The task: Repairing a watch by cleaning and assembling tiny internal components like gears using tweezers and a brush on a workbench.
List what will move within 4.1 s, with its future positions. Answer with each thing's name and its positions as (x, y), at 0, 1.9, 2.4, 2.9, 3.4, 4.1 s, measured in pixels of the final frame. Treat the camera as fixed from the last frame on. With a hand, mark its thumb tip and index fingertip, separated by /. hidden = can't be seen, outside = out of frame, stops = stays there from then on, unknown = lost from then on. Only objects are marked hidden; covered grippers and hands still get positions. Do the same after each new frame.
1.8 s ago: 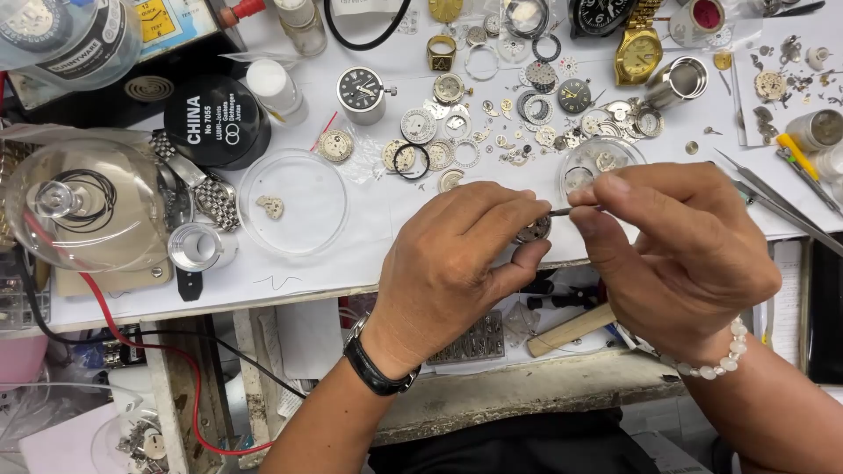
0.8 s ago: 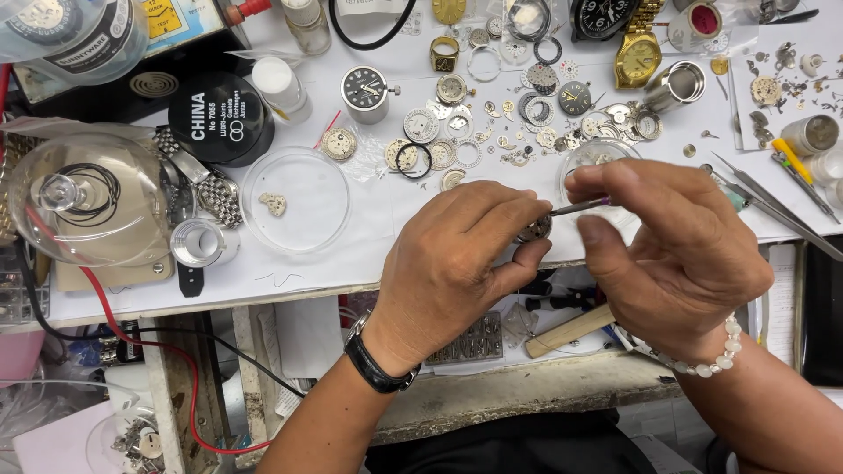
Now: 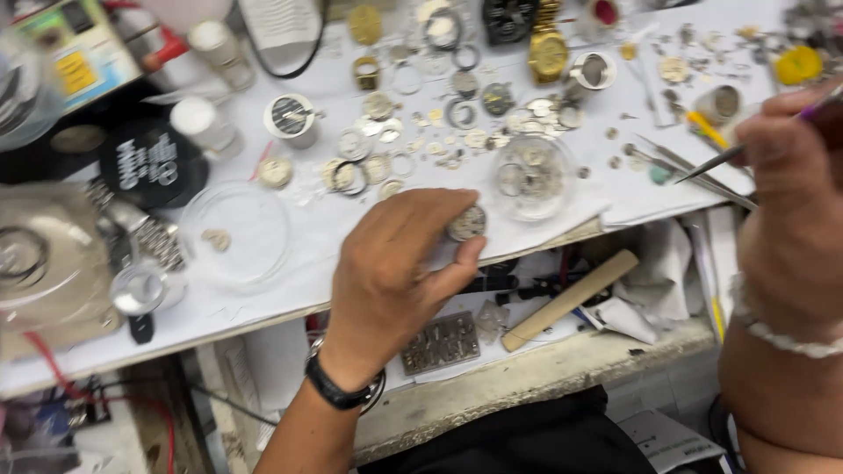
small screwdriver with purple band: (751, 145) (697, 154) stops
long steel tweezers: (705, 180) hidden (655, 289) (606, 278) (596, 278) (594, 279)
left hand: (482, 239)/(469, 199) (490, 246)/(456, 173) (487, 235)/(462, 172) (486, 227)/(470, 193) (489, 225)/(478, 202) (487, 226)/(477, 187)

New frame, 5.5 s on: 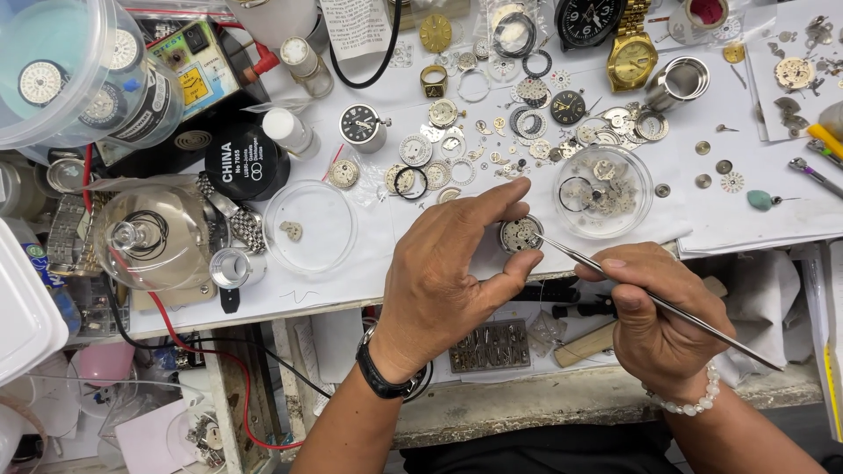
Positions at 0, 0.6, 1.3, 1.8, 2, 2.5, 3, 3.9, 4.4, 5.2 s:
long steel tweezers: (661, 303) (662, 302) (661, 303) (661, 304) (661, 303) (664, 303) (662, 304) (718, 294) (672, 306) (667, 306)
right hand: (624, 292)/(611, 267) (628, 292)/(614, 268) (629, 291)/(616, 268) (628, 291)/(614, 269) (629, 290)/(615, 268) (632, 292)/(618, 270) (626, 294)/(616, 269) (681, 271)/(682, 250) (611, 285)/(618, 269) (606, 282)/(610, 267)

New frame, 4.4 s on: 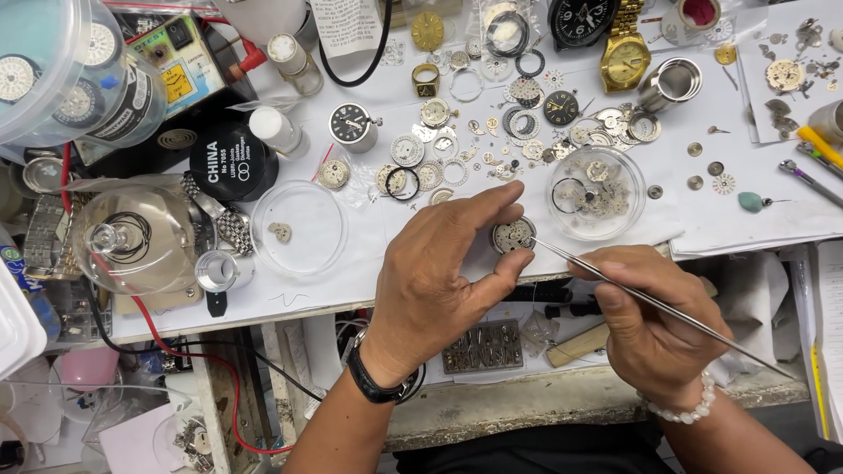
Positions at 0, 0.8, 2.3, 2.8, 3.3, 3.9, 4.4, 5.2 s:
long steel tweezers: (665, 308) (660, 308) (661, 310) (658, 313) (711, 301) (628, 336) (621, 342) (606, 332)
left hand: (528, 251)/(514, 191) (529, 250)/(516, 195) (530, 250)/(517, 199) (530, 250)/(516, 198) (532, 252)/(516, 196) (534, 253)/(524, 227) (530, 253)/(529, 233) (531, 255)/(528, 225)
right hand: (604, 286)/(611, 270) (599, 284)/(603, 268) (601, 287)/(605, 268) (599, 287)/(603, 271) (649, 262)/(656, 249) (584, 306)/(590, 295) (582, 307)/(578, 297) (572, 303)/(573, 299)

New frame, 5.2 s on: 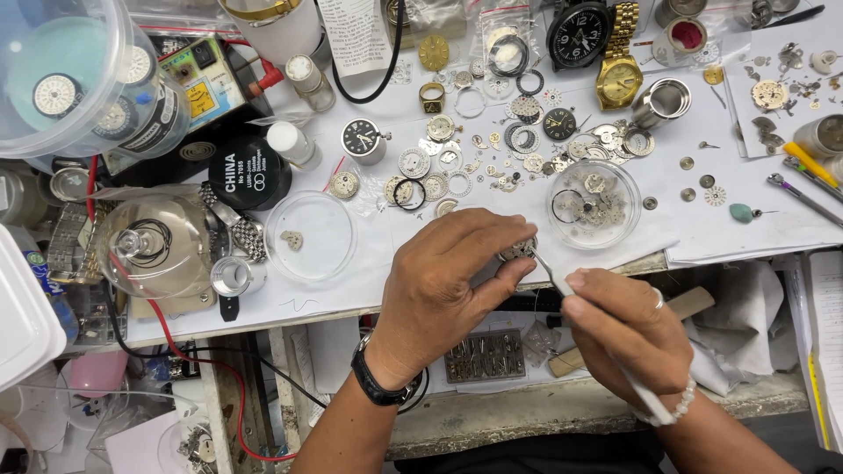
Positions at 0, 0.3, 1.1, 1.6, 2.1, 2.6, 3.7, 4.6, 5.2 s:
long steel tweezers: (605, 336) (645, 328) (624, 331) (614, 342) (689, 310) (623, 319) (629, 339) (593, 340) (661, 310)
left hand: (532, 260)/(529, 231) (531, 261)/(520, 212) (528, 257)/(529, 245) (530, 257)/(520, 219) (534, 267)/(514, 200) (533, 267)/(507, 191) (539, 266)/(504, 190) (514, 258)/(512, 207) (523, 267)/(498, 186)
right hand: (572, 308)/(573, 303) (597, 303)/(605, 286) (580, 301)/(584, 288) (582, 304)/(574, 298) (643, 274)/(657, 265) (575, 292)/(587, 279) (578, 305)/(589, 295) (563, 312)/(558, 308) (624, 280)/(634, 271)

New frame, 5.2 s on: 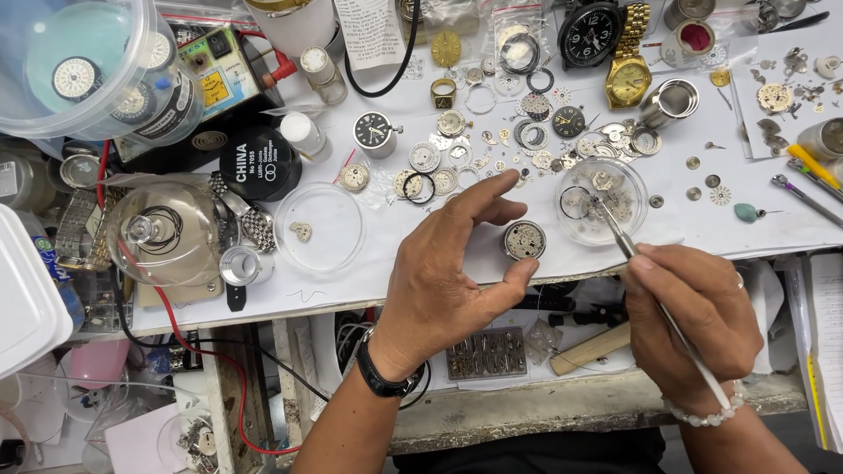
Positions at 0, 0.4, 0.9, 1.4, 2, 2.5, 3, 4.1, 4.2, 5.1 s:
long steel tweezers: (665, 305) (639, 307) (655, 310) (686, 333) (648, 317) (645, 320) (640, 321) (622, 314) (624, 314) (629, 323)
right hand: (629, 276)/(639, 267) (588, 280)/(597, 268) (603, 278)/(614, 268) (630, 306)/(647, 282) (594, 287)/(606, 272) (591, 288)/(604, 276) (589, 290)/(601, 279) (572, 284)/(579, 274) (573, 284)/(579, 273) (578, 293)/(589, 281)

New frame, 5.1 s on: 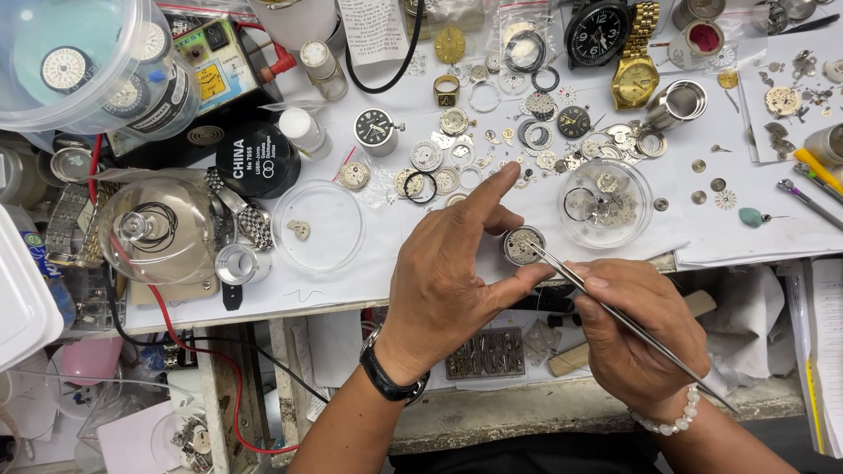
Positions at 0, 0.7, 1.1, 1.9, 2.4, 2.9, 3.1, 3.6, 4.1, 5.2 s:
long steel tweezers: (634, 328) (608, 340) (605, 338) (637, 327) (695, 268) (684, 272) (684, 273) (694, 262) (734, 297) (619, 347)
left hand: (549, 264)/(510, 178) (522, 261)/(512, 173) (520, 260)/(512, 173) (534, 267)/(517, 170) (529, 264)/(504, 168) (530, 268)/(505, 170) (529, 268)/(507, 170) (536, 274)/(502, 170) (529, 269)/(511, 169) (527, 270)/(507, 169)
right hand: (582, 296)/(593, 285) (565, 305)/(572, 295) (564, 305)/(569, 295) (593, 307)/(609, 284) (599, 265)/(601, 242) (587, 263)/(588, 243) (587, 262)/(588, 245) (617, 251)/(616, 233) (671, 271)/(692, 249) (586, 316)/(578, 309)

